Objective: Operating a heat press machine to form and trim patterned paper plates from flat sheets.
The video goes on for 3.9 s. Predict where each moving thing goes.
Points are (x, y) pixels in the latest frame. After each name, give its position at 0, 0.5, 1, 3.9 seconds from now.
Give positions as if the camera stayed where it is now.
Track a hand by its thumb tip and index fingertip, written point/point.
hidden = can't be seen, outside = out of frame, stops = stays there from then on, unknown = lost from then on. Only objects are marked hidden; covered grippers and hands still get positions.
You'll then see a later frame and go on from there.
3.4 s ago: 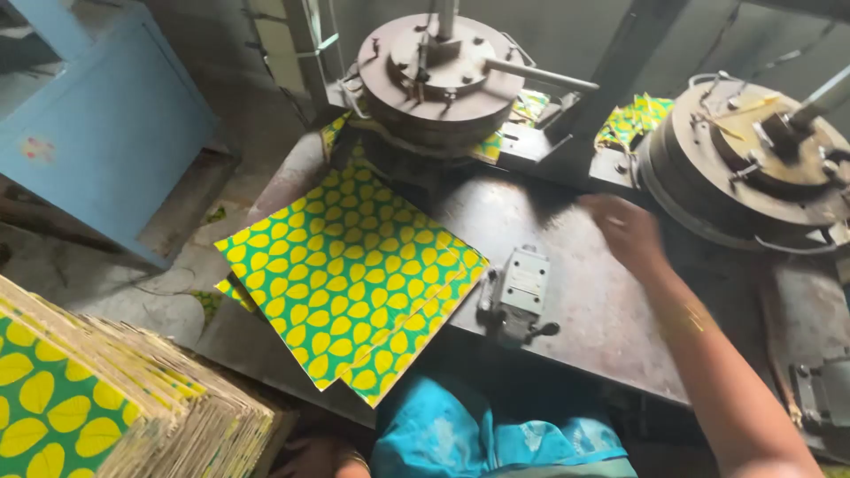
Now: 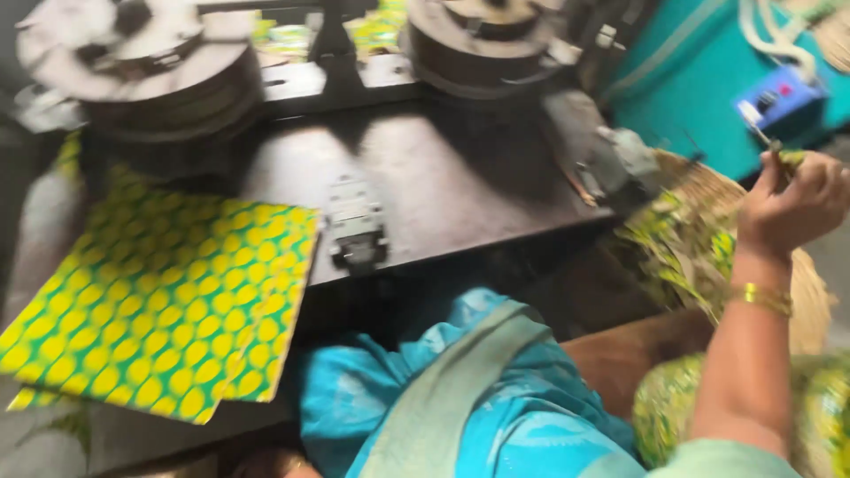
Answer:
black-handled valve lever: hidden hidden (710, 168) (714, 207)
right hand: (754, 173)/(768, 179) (687, 155)/(726, 142) (651, 152)/(668, 161) (517, 154)/(523, 112)

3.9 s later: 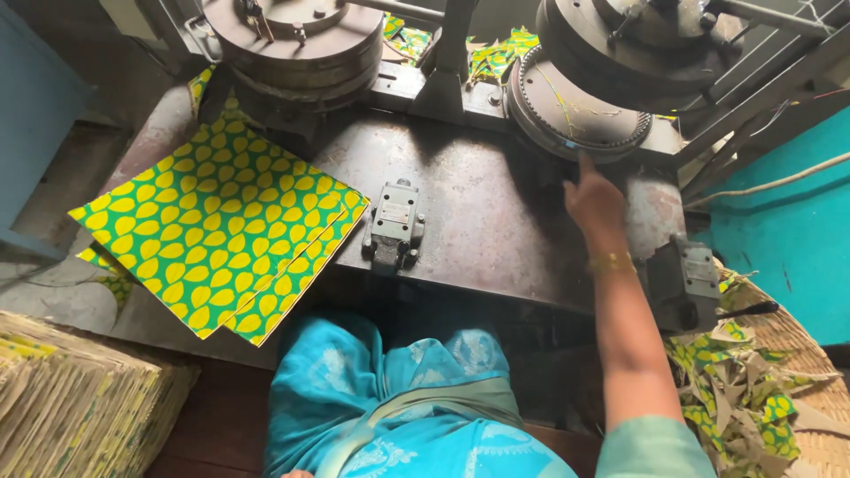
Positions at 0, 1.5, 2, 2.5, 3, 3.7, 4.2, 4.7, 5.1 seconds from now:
leaf-patterned paper plate: hidden hidden (575, 110) (515, 236) (522, 248) (507, 238) stops
square leaf-patterned sheet: (212, 226) (212, 226) (212, 226) (212, 226) (253, 223) (434, 241) (562, 181) (587, 138) (583, 124)
right hand: (566, 186)/(586, 147) (568, 147)/(592, 111) (535, 146)/(568, 115) (469, 292)/(474, 279) (484, 291)/(490, 271) (535, 274)/(524, 253) (640, 231)/(649, 222) (624, 202)/(619, 200) (614, 178)/(624, 174)

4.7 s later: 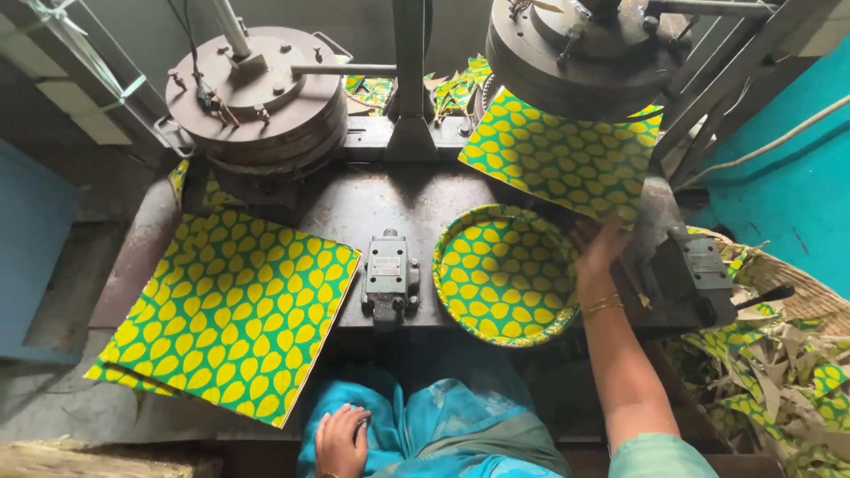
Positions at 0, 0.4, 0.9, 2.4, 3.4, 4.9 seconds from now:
square leaf-patterned sheet: (564, 149) (559, 132) (553, 127) (573, 135) (598, 179) (598, 179)
black-handled valve lever: (766, 297) (766, 297) (766, 297) (766, 297) (740, 290) (762, 313)
right hand: (615, 208)/(609, 206) (600, 186)/(609, 180) (555, 181)/(583, 177) (562, 181)/(570, 183) (730, 275)/(742, 279) (753, 297)/(763, 308)

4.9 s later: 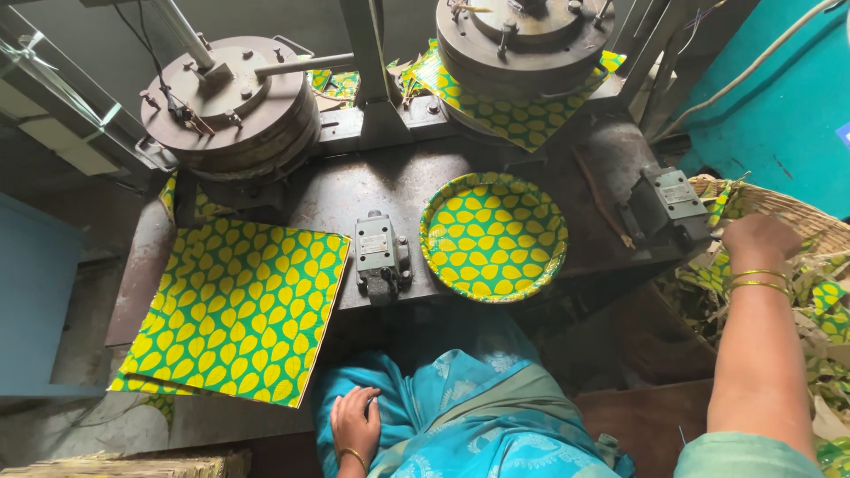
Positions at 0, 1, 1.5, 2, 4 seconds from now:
left hand: (374, 400)/(377, 393) (373, 399)/(375, 393) (374, 400)/(376, 393) (373, 401)/(376, 394) (348, 391)/(347, 380)
right hand: (737, 222)/(750, 231) (734, 219)/(747, 229) (740, 223)/(750, 230) (743, 223)/(750, 226) (720, 219)/(744, 207)

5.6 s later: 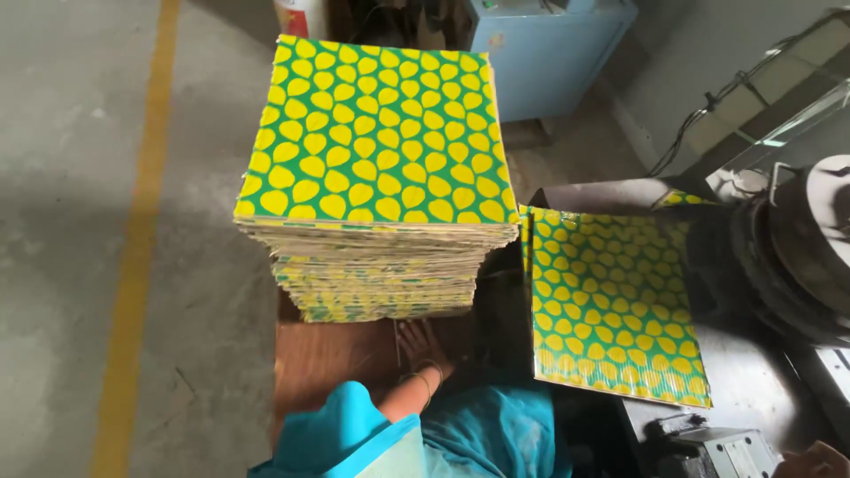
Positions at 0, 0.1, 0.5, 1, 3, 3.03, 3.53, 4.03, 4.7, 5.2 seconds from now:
leaf-patterned paper plate: hidden hidden (815, 264) (815, 264) (765, 247) (744, 256) (655, 301) (669, 344) outside (638, 333)
black-handled valve lever: hidden hidden (801, 468) (795, 477) hidden hidden outside stops
patterned paper trim scrap: hidden hidden hidden hidden (836, 227) (831, 242) (729, 346) (729, 346) (796, 376) outside

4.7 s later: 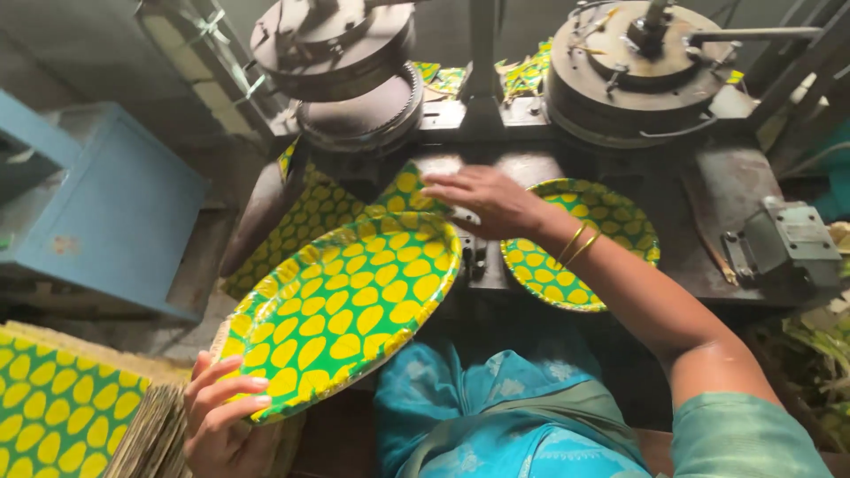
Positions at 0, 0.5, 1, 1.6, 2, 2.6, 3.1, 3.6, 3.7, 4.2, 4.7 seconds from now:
leaf-patterned paper plate: (584, 244) (584, 244) (584, 244) (531, 248) (730, 305) outside hidden hidden hidden hidden hidden
leaf-patterned paper plate: (343, 313) (299, 314) (550, 222) (557, 254) outside outside hidden hidden hidden hidden hidden
square leaf-patterned sheet: (299, 226) (299, 226) (299, 226) (299, 226) (299, 226) (299, 226) (299, 226) (317, 277) (314, 280) (310, 272) (317, 282)
patterned paper trim scrap: (405, 193) (417, 131) hidden hidden hidden hidden hidden hidden hidden hidden hidden
left hand: (283, 403)/(260, 400) (238, 394)/(244, 386) (491, 340)/(498, 338) (525, 320)/(544, 306) (704, 427)/(733, 443) outside (549, 413)/(551, 385) (322, 371)/(317, 346) (317, 374)/(317, 350) (300, 367)/(300, 342) (344, 370)/(325, 345)
right hand: (447, 216)/(426, 193) (480, 139)/(470, 127) outside (680, 381)/(689, 370) (620, 361)/(625, 348) (626, 403)/(629, 389) (591, 392)/(590, 378) (536, 368)/(531, 359) (525, 368)/(519, 359) (462, 350)/(450, 342) (449, 372)/(439, 363)

